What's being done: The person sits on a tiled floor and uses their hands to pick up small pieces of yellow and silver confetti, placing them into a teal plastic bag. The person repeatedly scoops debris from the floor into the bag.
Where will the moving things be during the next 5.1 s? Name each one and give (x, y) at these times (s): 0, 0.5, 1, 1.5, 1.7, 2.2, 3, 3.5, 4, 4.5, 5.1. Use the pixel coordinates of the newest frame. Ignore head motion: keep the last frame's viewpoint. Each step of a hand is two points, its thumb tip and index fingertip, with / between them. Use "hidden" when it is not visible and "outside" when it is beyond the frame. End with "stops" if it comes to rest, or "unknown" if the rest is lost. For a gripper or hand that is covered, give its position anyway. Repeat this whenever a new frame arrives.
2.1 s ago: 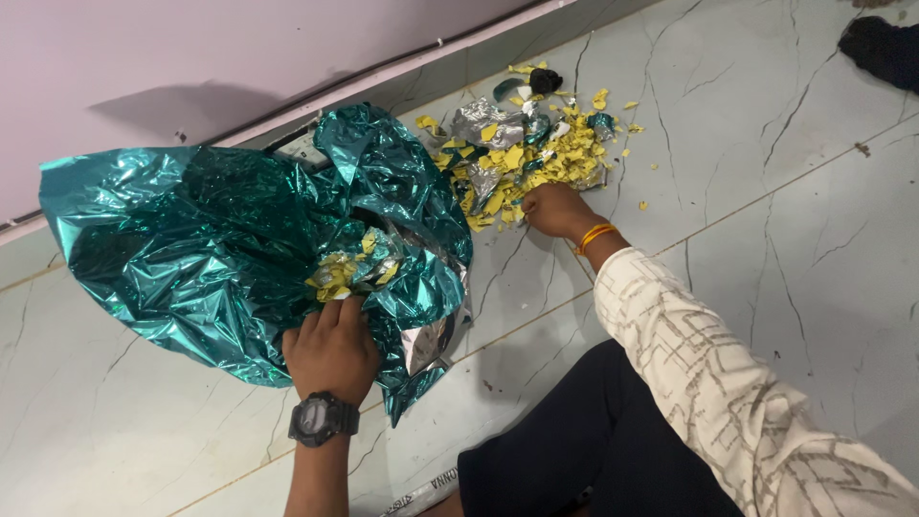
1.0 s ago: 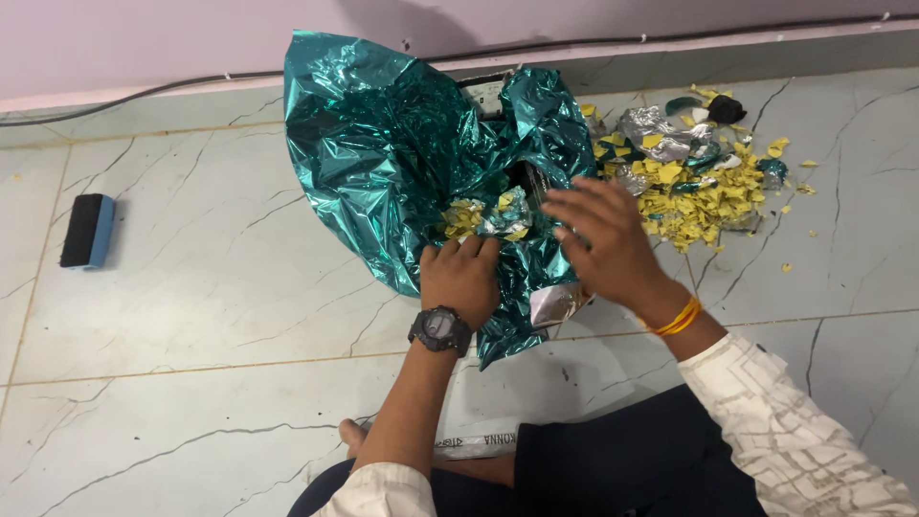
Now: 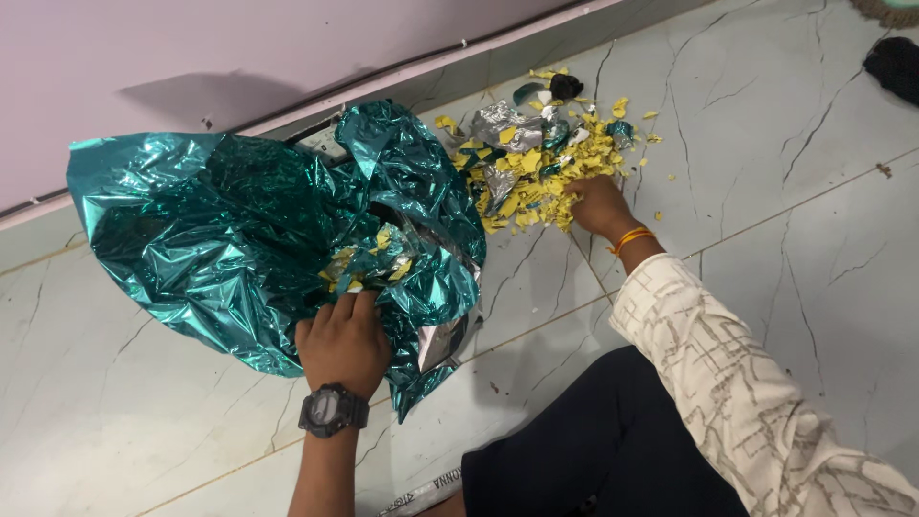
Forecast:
right hand: (571, 207)/(564, 191) (574, 194)/(568, 192) (575, 182)/(575, 180) (574, 171)/(578, 174) (573, 165)/(573, 167) (454, 226)/(437, 195) (580, 191)/(572, 181) (571, 204)/(576, 198) (568, 181)/(562, 186) (458, 225)/(439, 208) (568, 173)/(570, 165)

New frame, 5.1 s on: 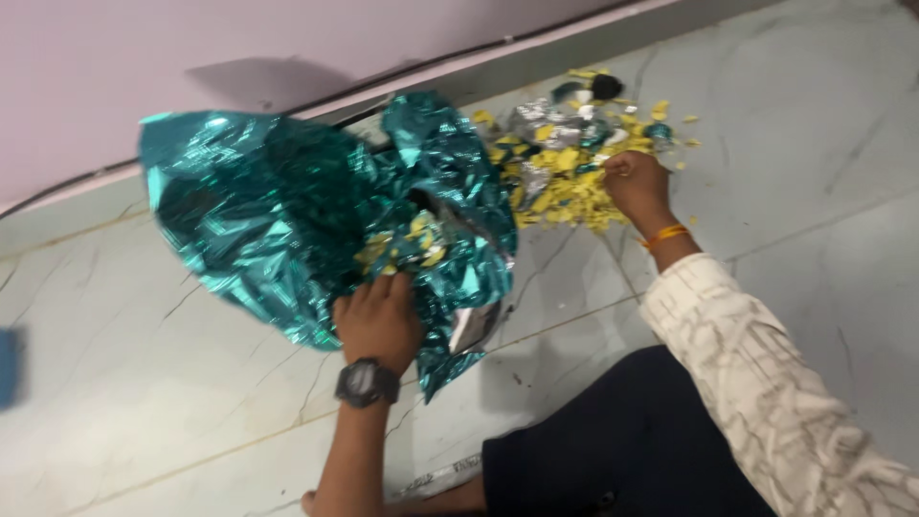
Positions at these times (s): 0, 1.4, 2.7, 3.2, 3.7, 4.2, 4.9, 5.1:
right hand: (603, 174)/(606, 166) (606, 184)/(617, 181) (548, 178)/(548, 161) (613, 194)/(614, 184) (596, 204)/(578, 193) (600, 177)/(597, 172) (485, 227)/(468, 219) (531, 186)/(524, 177)

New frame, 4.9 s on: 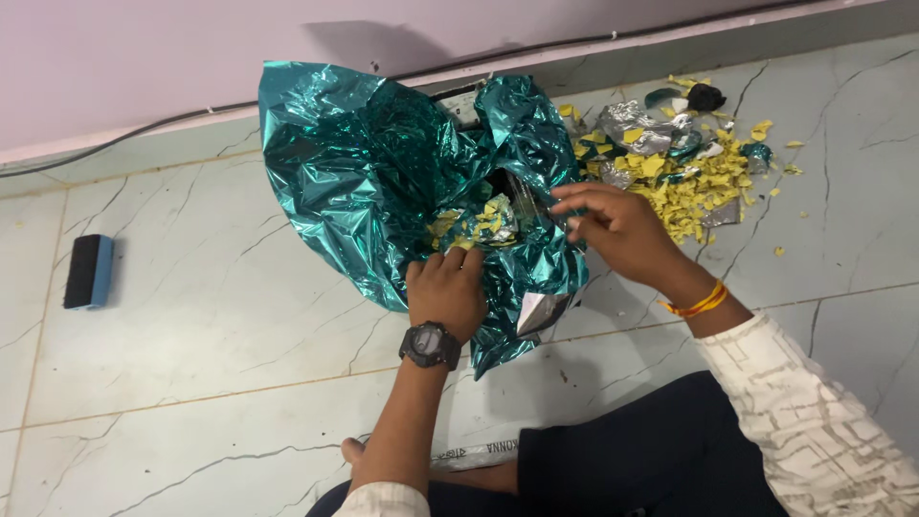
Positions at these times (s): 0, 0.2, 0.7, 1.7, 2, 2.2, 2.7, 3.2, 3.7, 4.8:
flat silver foil scrap: (722, 213) (722, 213) (719, 200) (714, 184) (623, 171) (551, 220) (541, 246) (513, 238) (461, 230) (461, 230)
right hand: (571, 222)/(555, 213) (621, 191)/(614, 181) (722, 219)/(722, 213) (711, 186)/(712, 185) (632, 168)/(632, 160) (557, 222)/(544, 195) (636, 227)/(620, 216) (585, 260)/(552, 240) (629, 209)/(623, 189) (681, 235)/(683, 237)

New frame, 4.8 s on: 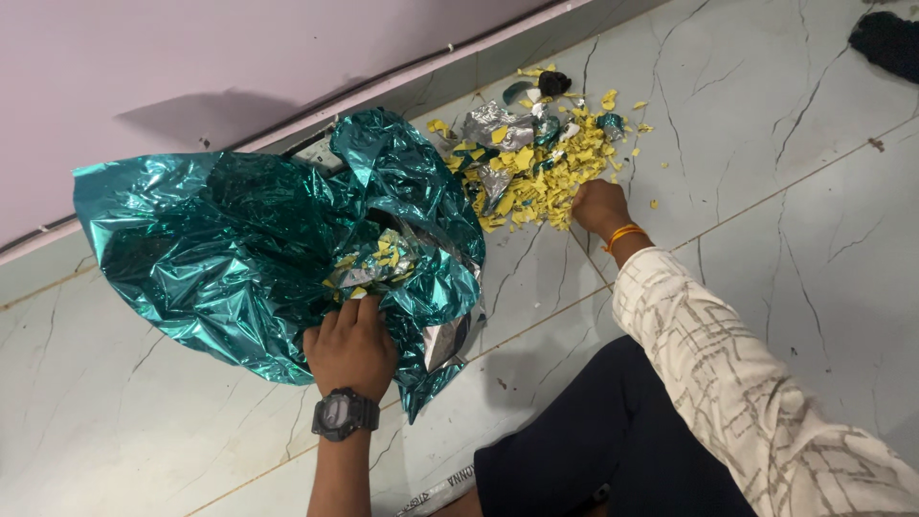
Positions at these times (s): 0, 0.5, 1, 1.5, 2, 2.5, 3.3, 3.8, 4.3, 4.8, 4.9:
pinch of yellow confetti: hidden hidden (576, 176) (550, 156) (384, 249) stops
right hand: (576, 208)/(578, 209) (553, 223)/(573, 214) (562, 199)/(568, 187) (533, 162)/(546, 178) (439, 262)/(410, 214) (572, 161)/(569, 158) (567, 205)/(560, 196) (558, 204)/(558, 199) (558, 185)/(556, 187) (442, 225)/(427, 209) (427, 244)/(407, 221)

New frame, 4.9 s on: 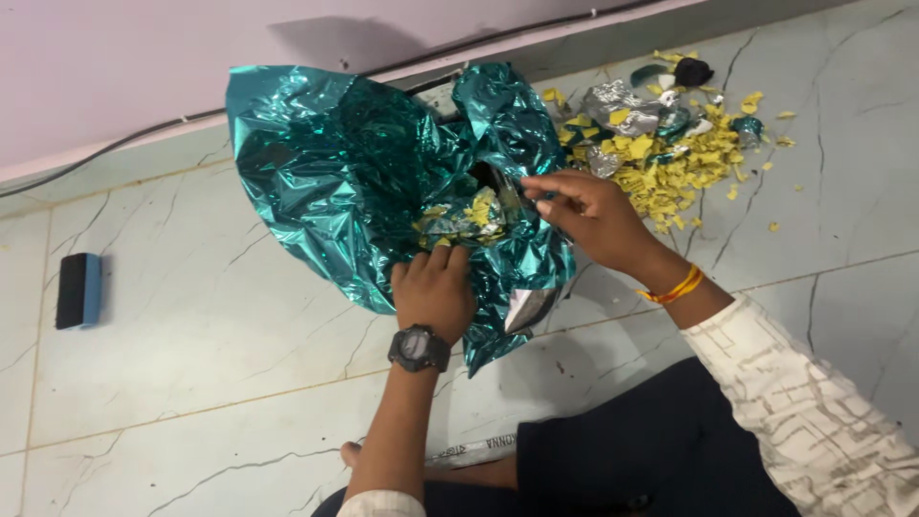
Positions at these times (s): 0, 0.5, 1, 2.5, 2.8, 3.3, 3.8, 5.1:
pinch of yellow confetti: hidden hidden hidden (695, 153) (686, 154) (505, 201) (481, 204) hidden
right hand: (540, 209)/(526, 183) (673, 151)/(670, 146) (688, 187)/(679, 186) (688, 153)/(696, 141) (688, 151)/(693, 141) (525, 218)/(515, 194) (622, 165)/(622, 154) (666, 191)/(666, 182)

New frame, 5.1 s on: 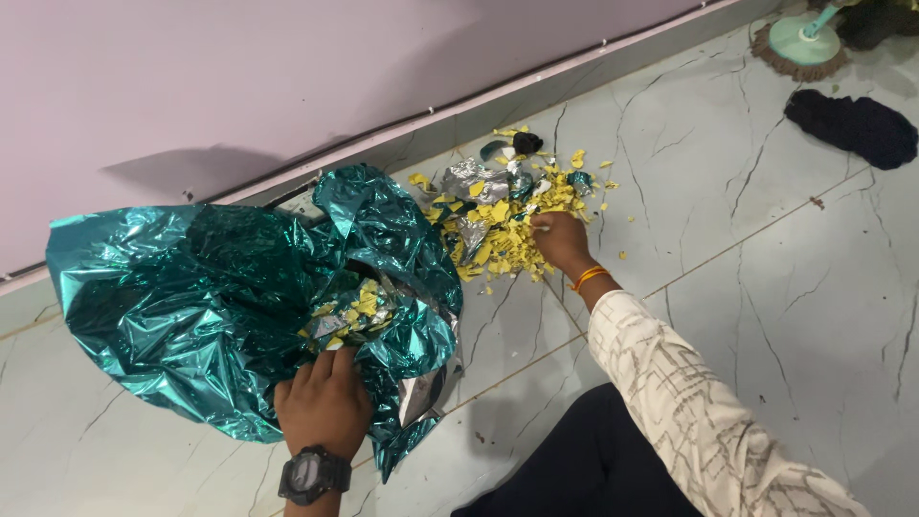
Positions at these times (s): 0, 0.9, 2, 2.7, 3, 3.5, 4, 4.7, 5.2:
right hand: (534, 231)/(532, 223) (414, 303)/(386, 284) (440, 310)/(386, 296) (541, 227)/(535, 216) (533, 251)/(518, 241) (531, 231)/(528, 234) (496, 221)/(487, 211) (493, 225)/(484, 218) (536, 251)/(517, 234)

